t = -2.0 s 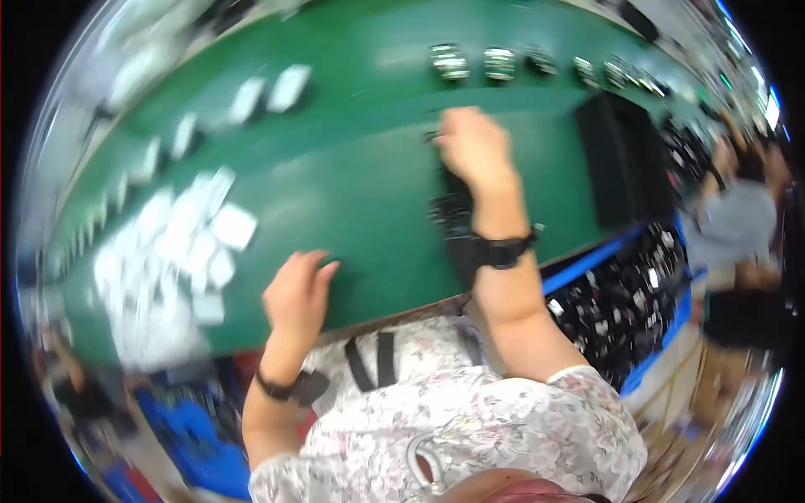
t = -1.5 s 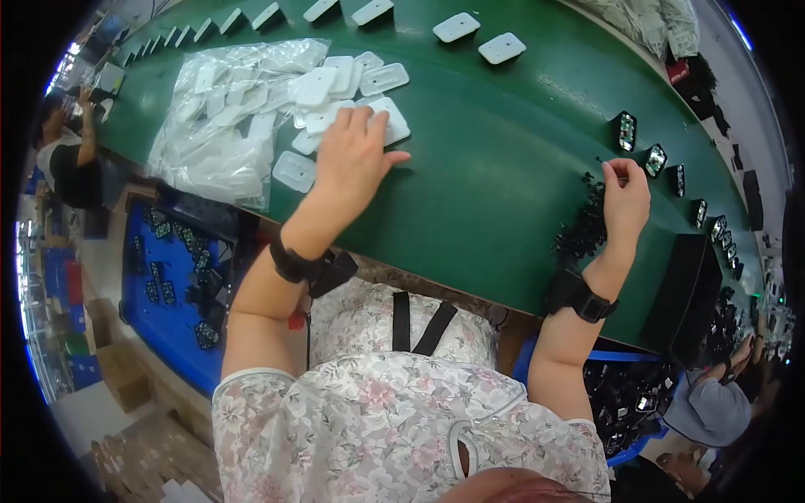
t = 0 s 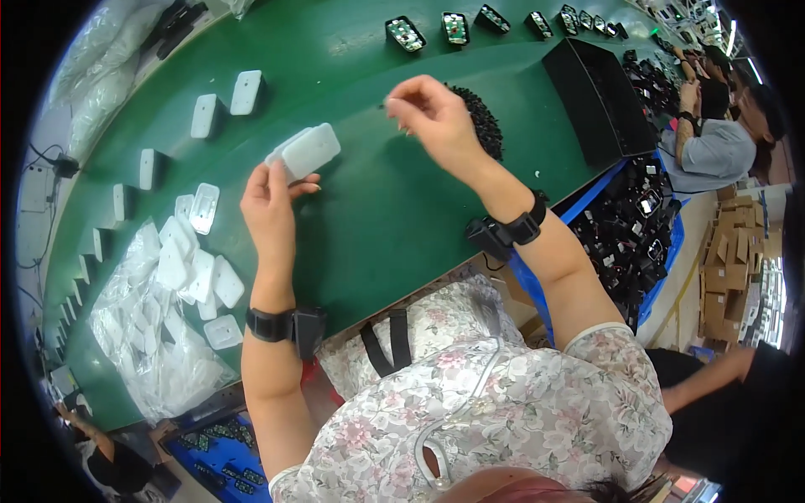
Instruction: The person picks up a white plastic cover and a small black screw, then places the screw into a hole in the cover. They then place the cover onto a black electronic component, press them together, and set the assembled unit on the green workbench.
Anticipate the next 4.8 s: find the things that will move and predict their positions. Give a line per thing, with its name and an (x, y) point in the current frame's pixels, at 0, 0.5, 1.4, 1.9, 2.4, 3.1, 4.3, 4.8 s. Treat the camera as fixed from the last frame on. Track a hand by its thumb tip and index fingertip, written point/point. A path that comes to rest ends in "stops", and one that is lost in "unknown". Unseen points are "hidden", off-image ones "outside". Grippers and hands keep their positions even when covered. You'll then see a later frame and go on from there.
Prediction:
white plastic cover: (289, 151) (323, 189) (308, 164) (321, 186) stops
white plastic cover: (311, 150) (321, 180) (311, 156) (283, 155) (311, 154) (315, 153) (328, 164) (272, 169)
small black screw: (382, 106) (306, 176) (325, 142) (339, 119) (314, 162) (318, 164) (329, 169) (263, 168)
left hand: (276, 160)/(290, 154) (309, 182)/(306, 164) (297, 176)/(298, 168) (280, 169)/(280, 165) (310, 171)/(314, 161) (314, 171)/(317, 165) (319, 175)/(321, 174) (250, 168)/(252, 161)
right hand: (390, 105)/(389, 101) (318, 169)/(320, 168) (335, 141)/(341, 140) (349, 122)/(352, 117) (328, 159)/(331, 151) (331, 156)/(337, 152) (333, 168)/(344, 154) (343, 103)/(347, 93)

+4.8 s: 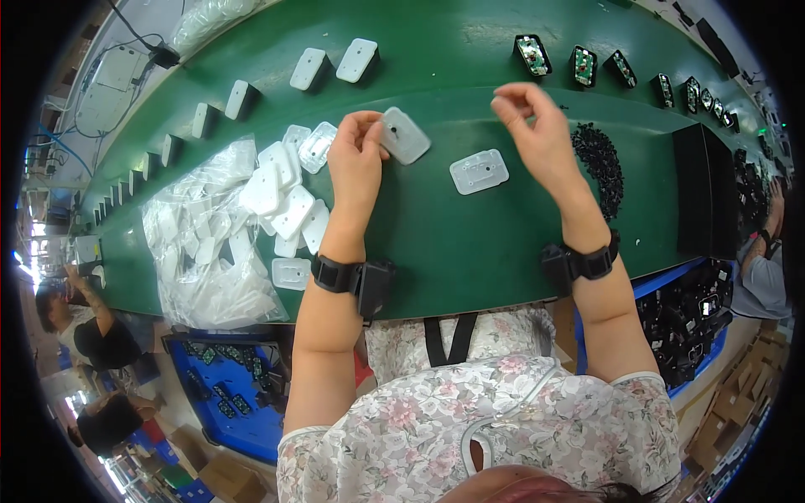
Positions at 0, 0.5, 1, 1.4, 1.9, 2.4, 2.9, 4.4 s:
black housing with circuit board: (532, 55) (511, 52) (432, 132) (447, 144) (445, 147) (457, 155) (472, 147) (426, 158)
left hand: (380, 125)/(383, 118) (406, 124)/(390, 94) (443, 156)/(424, 93) (454, 171)/(439, 105) (464, 187)/(445, 108) (471, 199)/(465, 123) (427, 139)/(438, 137) (400, 159)/(423, 130)
right hand: (495, 102)/(500, 93) (508, 23)/(516, 32) (467, 146)/(477, 114) (473, 151)/(471, 137) (470, 158)/(473, 140) (477, 165)/(486, 136) (520, 144)/(455, 111) (450, 152)/(440, 132)

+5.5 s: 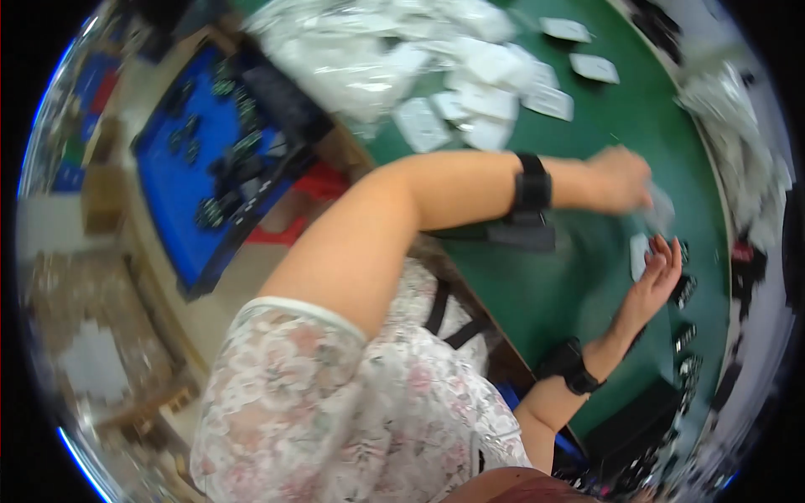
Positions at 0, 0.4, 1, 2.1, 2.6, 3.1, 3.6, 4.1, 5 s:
white plastic cover: (658, 207) (643, 132) (646, 112) stops
white plastic cover: (547, 102) (547, 102) (553, 93) (619, 235) (626, 259) (634, 250) (643, 247) (647, 247) (623, 190)
black housing with circuit board: (652, 214) (638, 140) (639, 123) stops
small black screw: hidden hidden hidden (648, 297) (618, 248) (624, 242) (619, 238) (621, 241) (598, 165)
left hand: (642, 205)/(634, 188) (639, 129)/(618, 130) (540, 93)/(543, 79) (605, 216)/(618, 216) (617, 246)/(626, 242) (618, 235)/(628, 228) (615, 237)/(617, 232) (622, 238)/(621, 234) (603, 154)/(604, 152)
right hand: (667, 256)/(672, 242) (655, 260)/(668, 259) (622, 259)/(643, 251) (649, 303)/(652, 304) (631, 255)/(632, 252) (631, 256)/(636, 257) (626, 252)/(627, 258) (624, 252)/(629, 256) (640, 257)/(657, 245)

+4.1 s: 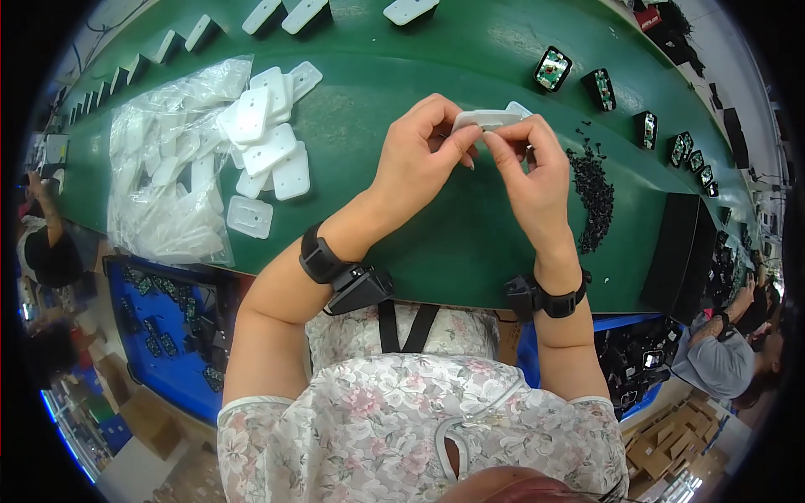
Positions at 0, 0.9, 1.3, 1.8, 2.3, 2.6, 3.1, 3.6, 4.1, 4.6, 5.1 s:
white plastic cover: (519, 112) (524, 125) (507, 167) stops
white plastic cover: (487, 121) (413, 96) (403, 94) stops
black housing with circuit board: (552, 68) (552, 68) (552, 68) (541, 62) (505, 112) (474, 120) (449, 117) (434, 103) (425, 105) (435, 108) (443, 113)
small black screw: (484, 128) (400, 91) (396, 97) stops
left hand: (474, 129)/(472, 126) (394, 76)/(397, 72) (390, 75)/(371, 64) (440, 121)/(423, 66) (464, 123)/(463, 78) (429, 109)/(439, 81) (412, 107)/(418, 81) (395, 93)/(406, 80) (385, 96)/(395, 84) (396, 105)/(403, 86) (409, 112)/(409, 89)
right hand: (491, 138)/(503, 135) (527, 118)/(533, 93) (522, 126)/(521, 112) (538, 37)/(552, 44) (523, 115)/(536, 95) (665, 208)/(696, 212) (651, 268)/(660, 271) (654, 273)/(658, 277) (678, 262)/(681, 259) (660, 236)/(661, 241) (685, 211)/(676, 209)

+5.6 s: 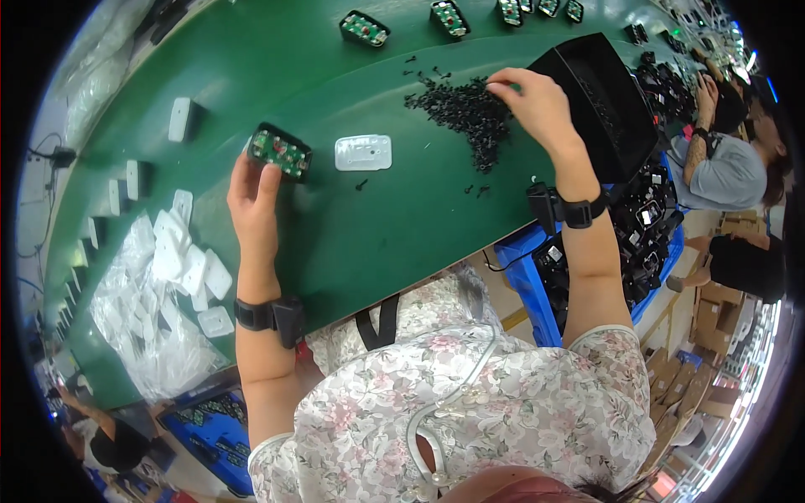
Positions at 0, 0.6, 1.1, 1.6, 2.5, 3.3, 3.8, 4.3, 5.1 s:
black housing with circuit board: (280, 151) (267, 156) (254, 164) (244, 167) (275, 173) (258, 164) (250, 174) (257, 169) (284, 111)
left hand: (268, 165)/(261, 142) (260, 146)/(276, 127) (262, 143)/(276, 120) (293, 160)/(263, 125) (280, 154)/(294, 127) (272, 150)/(283, 114) (281, 155)/(275, 123) (309, 165)/(275, 127) (260, 145)/(226, 138)
right hand: (492, 86)/(492, 79) (438, 90)/(435, 82) (303, 139)/(288, 122) (296, 132)/(299, 120) (312, 156)/(283, 119) (315, 105)/(295, 132) (305, 142)/(290, 130) (308, 147)/(310, 134) (328, 78)/(306, 83)

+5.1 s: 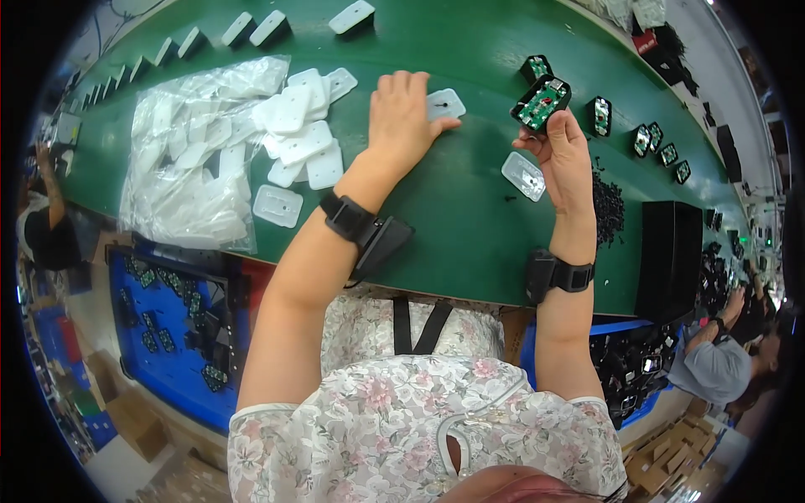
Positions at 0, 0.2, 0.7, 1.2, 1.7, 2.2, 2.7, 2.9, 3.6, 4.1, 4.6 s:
white plastic cover: (523, 176) (523, 176) (523, 176) (523, 176) (523, 176) (523, 176) (523, 176) (523, 176) (524, 170) (491, 153) (498, 145)
white plastic cover: (443, 106) (446, 107) (454, 108) (464, 111) (476, 113) (511, 118) (389, 25) (391, 24) (399, 20) stops
black housing with circuit board: (541, 103) (495, 86) (440, 109) (445, 103) (478, 126) (511, 130) (393, 33) (397, 35) (404, 31) stops
small black screw: (509, 197) (509, 197) (509, 197) (509, 197) (509, 197) (509, 197) (509, 197) (509, 198) (576, 167) (503, 136) (495, 135)
left hand: (442, 102)/(423, 73) (437, 115)/(442, 79) (406, 127)/(434, 96) (426, 132)/(440, 93) (461, 108)/(459, 108) (492, 108)/(484, 108) (378, 14)/(377, 28) (374, 20)/(367, 35) (511, 166)/(523, 154) (485, 134)/(494, 128) (476, 141)/(488, 130)
right hand: (558, 108)/(527, 94) (498, 96)/(500, 74) (462, 116)/(452, 87) (467, 109)/(454, 85) (485, 114)/(480, 89) (518, 119)/(515, 95) (526, 196)/(528, 177) (506, 206)/(512, 195) (577, 174)/(577, 161) (508, 132)/(510, 110) (505, 146)/(507, 144)

